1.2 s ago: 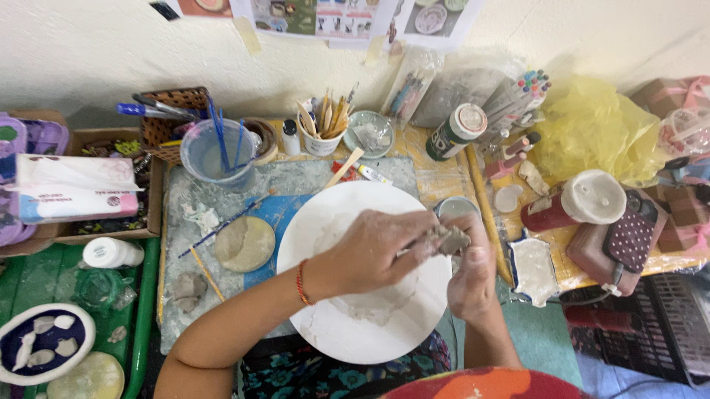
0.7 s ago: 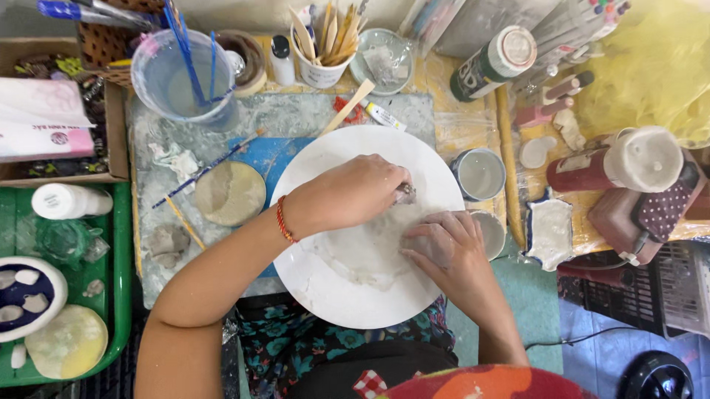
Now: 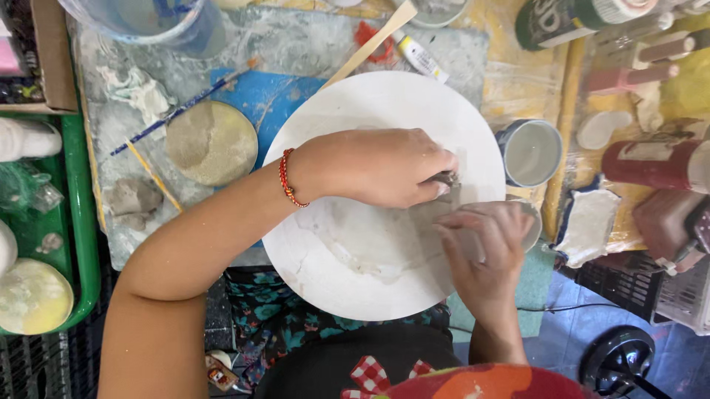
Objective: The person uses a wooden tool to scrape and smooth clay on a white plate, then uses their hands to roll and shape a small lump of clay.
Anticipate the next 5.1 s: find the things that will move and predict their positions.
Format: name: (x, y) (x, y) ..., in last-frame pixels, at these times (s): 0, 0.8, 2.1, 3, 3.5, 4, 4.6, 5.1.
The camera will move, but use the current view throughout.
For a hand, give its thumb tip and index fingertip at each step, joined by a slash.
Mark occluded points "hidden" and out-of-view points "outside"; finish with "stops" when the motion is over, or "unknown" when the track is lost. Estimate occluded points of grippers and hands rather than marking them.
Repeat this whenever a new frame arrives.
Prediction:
small gray lump of clay: (444, 181) (439, 188) (440, 172) (436, 191) (426, 201) (524, 167) (564, 184) (479, 209)
left hand: (442, 187)/(430, 177) (438, 191)/(436, 180) (440, 181)/(419, 165) (429, 200)/(435, 189) (413, 223)/(432, 194) (417, 226)/(462, 184) (460, 206)/(463, 173) (457, 231)/(438, 203)
right hand: (441, 229)/(448, 221) (459, 231)/(457, 221) (420, 260)/(429, 217) (467, 226)/(472, 217) (448, 221)/(460, 210) (528, 169)/(544, 170) (583, 181)/(572, 181) (480, 217)/(489, 216)

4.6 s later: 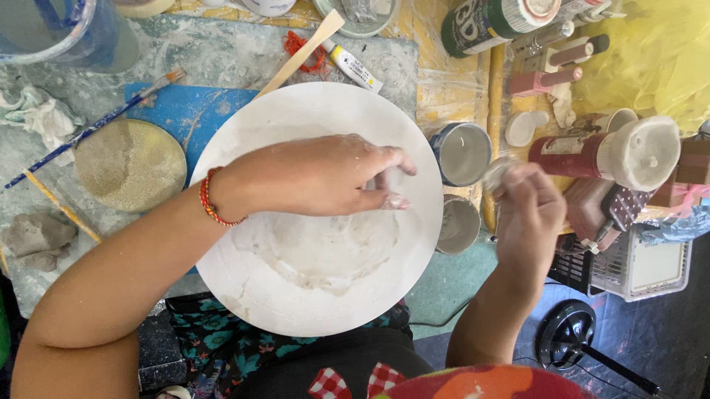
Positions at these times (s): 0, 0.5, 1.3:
small gray lump of clay: (499, 176) (422, 207) (422, 214)
left hand: (403, 206)/(406, 173) (401, 231)/(383, 204) (411, 211)/(403, 195)
right hand: (515, 173)/(506, 173) (426, 214)/(433, 213) (434, 210)/(425, 190)

